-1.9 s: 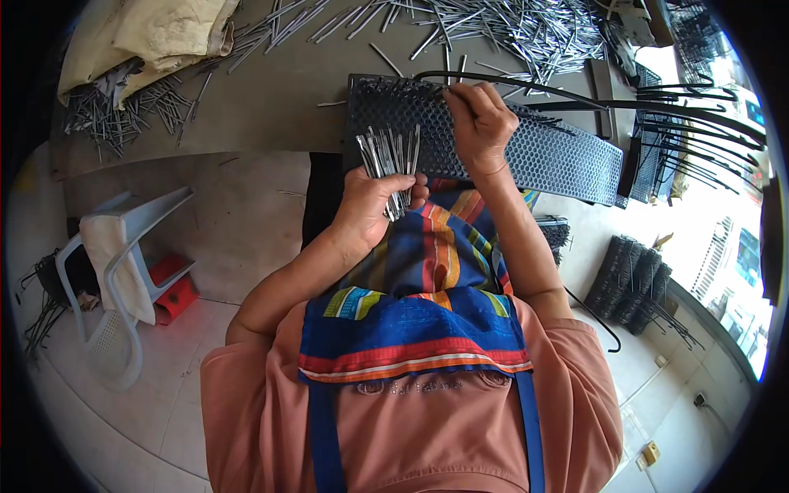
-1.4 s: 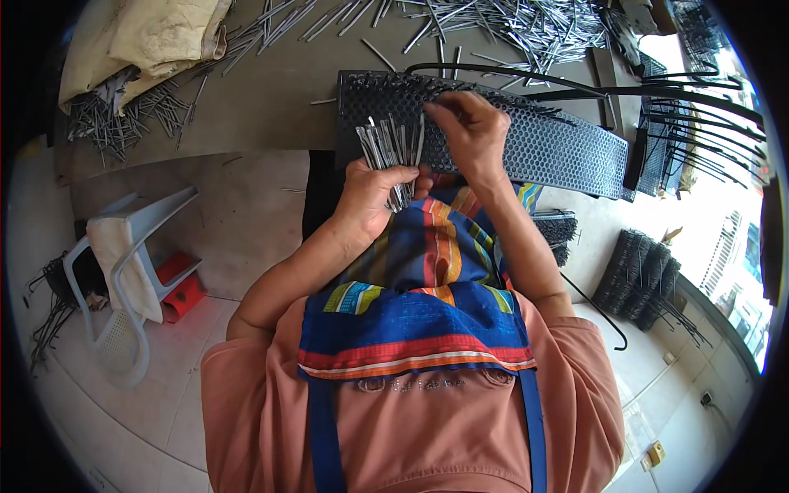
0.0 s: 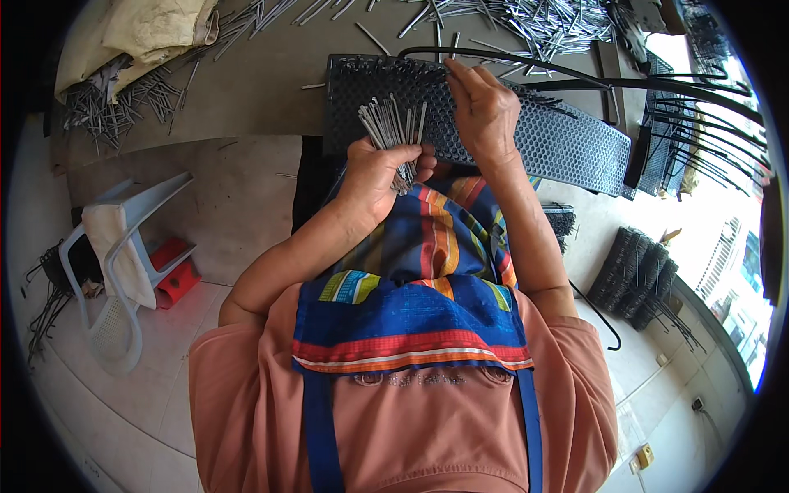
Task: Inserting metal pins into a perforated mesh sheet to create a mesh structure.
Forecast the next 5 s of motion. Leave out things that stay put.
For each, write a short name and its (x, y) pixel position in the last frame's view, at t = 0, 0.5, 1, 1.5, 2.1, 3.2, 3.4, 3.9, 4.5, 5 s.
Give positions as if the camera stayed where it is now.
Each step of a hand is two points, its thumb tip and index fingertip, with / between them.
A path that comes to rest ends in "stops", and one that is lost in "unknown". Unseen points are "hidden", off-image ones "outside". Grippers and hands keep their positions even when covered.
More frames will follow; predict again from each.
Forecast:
bundle of metal pins: (396, 136) (391, 132) (405, 135) (406, 132) (413, 136) (410, 157) (411, 141) (420, 134) (427, 137) (432, 133)
left hand: (418, 147)/(420, 141) (419, 142)/(423, 134) (425, 146)/(431, 141) (425, 147)/(432, 138) (434, 146)/(440, 136) (429, 172)/(436, 168) (431, 155)/(435, 149) (444, 150)/(448, 136) (446, 152)/(451, 141) (450, 148)/(455, 137)
right hand: (452, 79)/(452, 67) (461, 101)/(461, 100) (484, 80)/(489, 76) (471, 82)/(476, 73) (443, 131)/(444, 115) (485, 89)/(490, 83) (480, 90)/(484, 83) (495, 105)/(493, 109) (500, 91)/(507, 85) (499, 90)/(502, 79)

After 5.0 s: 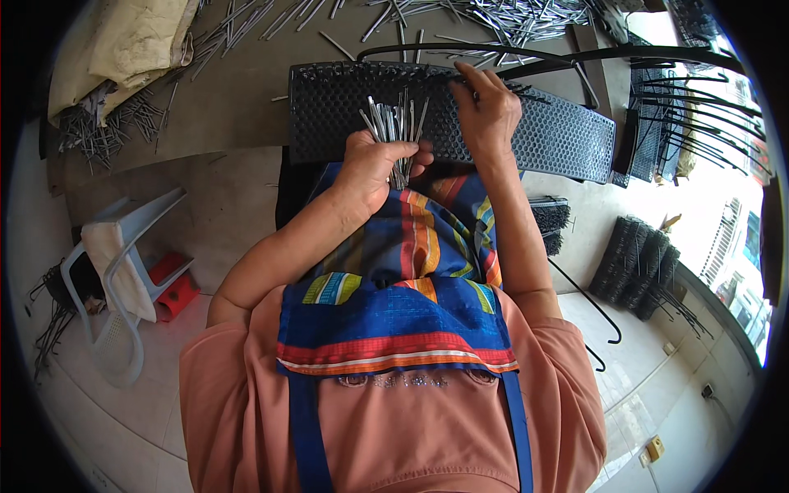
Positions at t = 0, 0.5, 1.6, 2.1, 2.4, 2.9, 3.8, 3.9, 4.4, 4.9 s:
bundle of metal pins: (396, 133) (397, 135) (411, 161) (404, 158) (407, 147) (421, 134) (427, 138) (427, 139) (433, 133) (438, 139)
left hand: (415, 146)/(420, 134) (420, 145)/(425, 136) (429, 177)/(440, 169) (415, 175)/(422, 169) (419, 163)/(424, 158) (434, 145)/(439, 136) (440, 151)/(444, 143) (443, 151)/(446, 142) (449, 146)/(452, 136) (456, 153)/(460, 141)
right hand: (462, 82)/(465, 70) (494, 95)/(498, 95) (494, 109)/(490, 111) (507, 90)/(511, 85) (500, 88)/(502, 80) (484, 98)/(486, 96) (512, 95)/(515, 91) (505, 93)/(508, 86) (511, 92)/(515, 85) (512, 112)/(512, 111)

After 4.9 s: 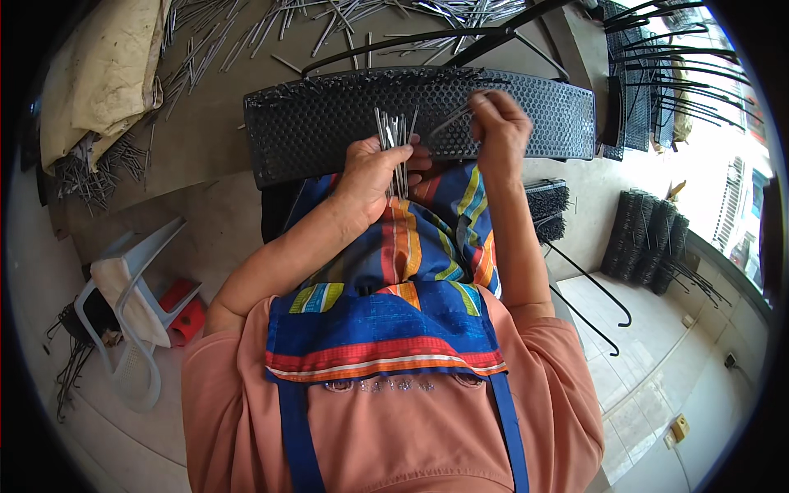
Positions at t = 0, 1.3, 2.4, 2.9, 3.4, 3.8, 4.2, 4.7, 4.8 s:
bundle of metal pins: (396, 141) (397, 139) (275, 190) (265, 183) (260, 177) (257, 176) (259, 175) stops
left hand: (415, 152)/(420, 139) (413, 148)/(415, 139) (288, 201)/(294, 187) (278, 191)/(278, 178) (272, 181)/(271, 168) (269, 181)/(269, 168) (270, 180)/(270, 167) (274, 180)/(275, 165) (277, 180)/(279, 164)
right hand: (469, 100)/(469, 98) (480, 77)/(484, 70) (274, 97)/(273, 91) (267, 103)/(264, 94) (251, 104)/(252, 94) (251, 97)/(253, 88) (260, 100)/(262, 91) (275, 112)/(277, 100) (278, 127)/(283, 117)

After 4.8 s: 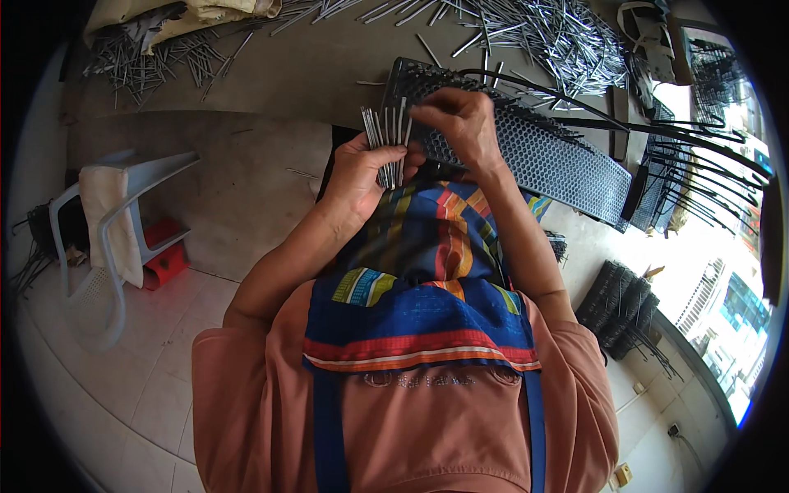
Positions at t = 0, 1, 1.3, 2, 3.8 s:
bundle of metal pins: (388, 138) (394, 145) (405, 143) (400, 148) (418, 146)
left hand: (402, 150)/(406, 136) (405, 152)/(410, 142) (417, 149)/(425, 143) (412, 154)/(423, 152) (422, 154)/(431, 143)
right hand: (427, 103)/(433, 97) (439, 81)/(441, 74) (421, 122)/(424, 123) (459, 110)/(457, 109) (476, 95)/(479, 89)

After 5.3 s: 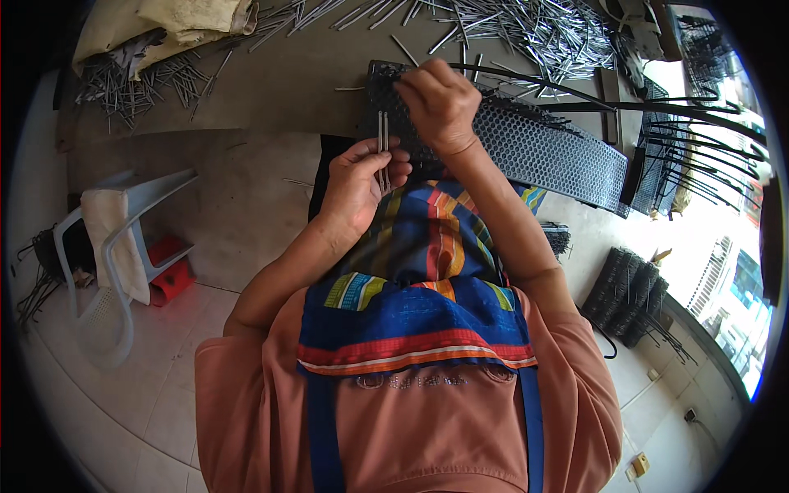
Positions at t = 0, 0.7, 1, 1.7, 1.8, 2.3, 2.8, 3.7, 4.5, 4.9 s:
bundle of metal pins: (383, 145) (427, 150) (473, 92) hidden hidden hidden hidden hidden hidden hidden
left hand: (387, 152)/(396, 142) (429, 153)/(440, 144) (418, 140)/(425, 133) (415, 143)/(423, 132) (410, 147)/(421, 139) outside outside (478, 20)/outside (436, 63)/(475, 0) (449, 30)/outside
right hand: (407, 83)/(410, 79) (437, 126)/(439, 122) (484, 92)/(482, 88) (464, 96)/(466, 90) (459, 102)/(461, 98) (498, 171)/(503, 170) (475, 197)/(487, 186) (483, 170)/(492, 168) (487, 167)/(493, 164) (488, 166)/(495, 165)

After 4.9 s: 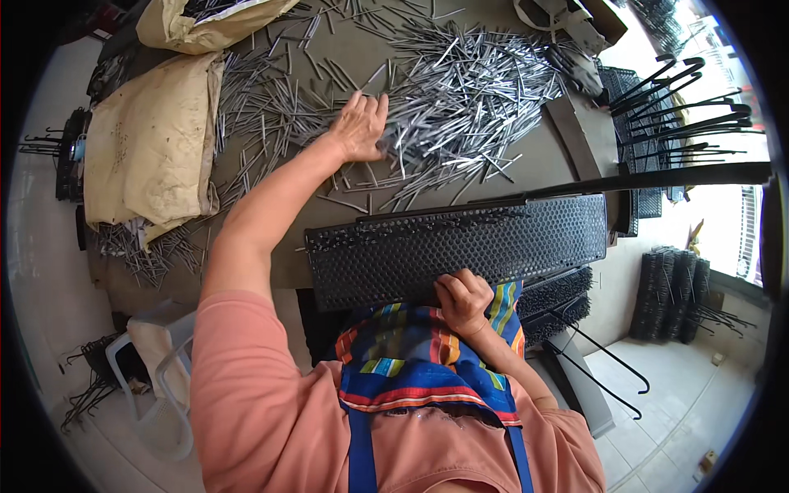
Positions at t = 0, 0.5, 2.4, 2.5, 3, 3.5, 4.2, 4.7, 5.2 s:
bundle of metal pins: hidden hidden (335, 130) (331, 133) (261, 173) (386, 365) (377, 320) stops
left hand: (379, 148)/(388, 93) (364, 107)/(402, 69) (340, 168)/(342, 152) (338, 173)/(340, 157) (284, 172)/(281, 165) (398, 381)/(415, 355) (394, 337)/(398, 319) (394, 325)/(395, 314) (389, 327)/(391, 321)
right hand: (442, 283)/(446, 281) (438, 284)/(442, 282) (351, 70)/(341, 91) (361, 65)/(351, 87) (358, 102)/(378, 86) (363, 344)/(349, 336) (403, 306)/(404, 304) (412, 301)/(414, 306) (413, 234)/(412, 231)

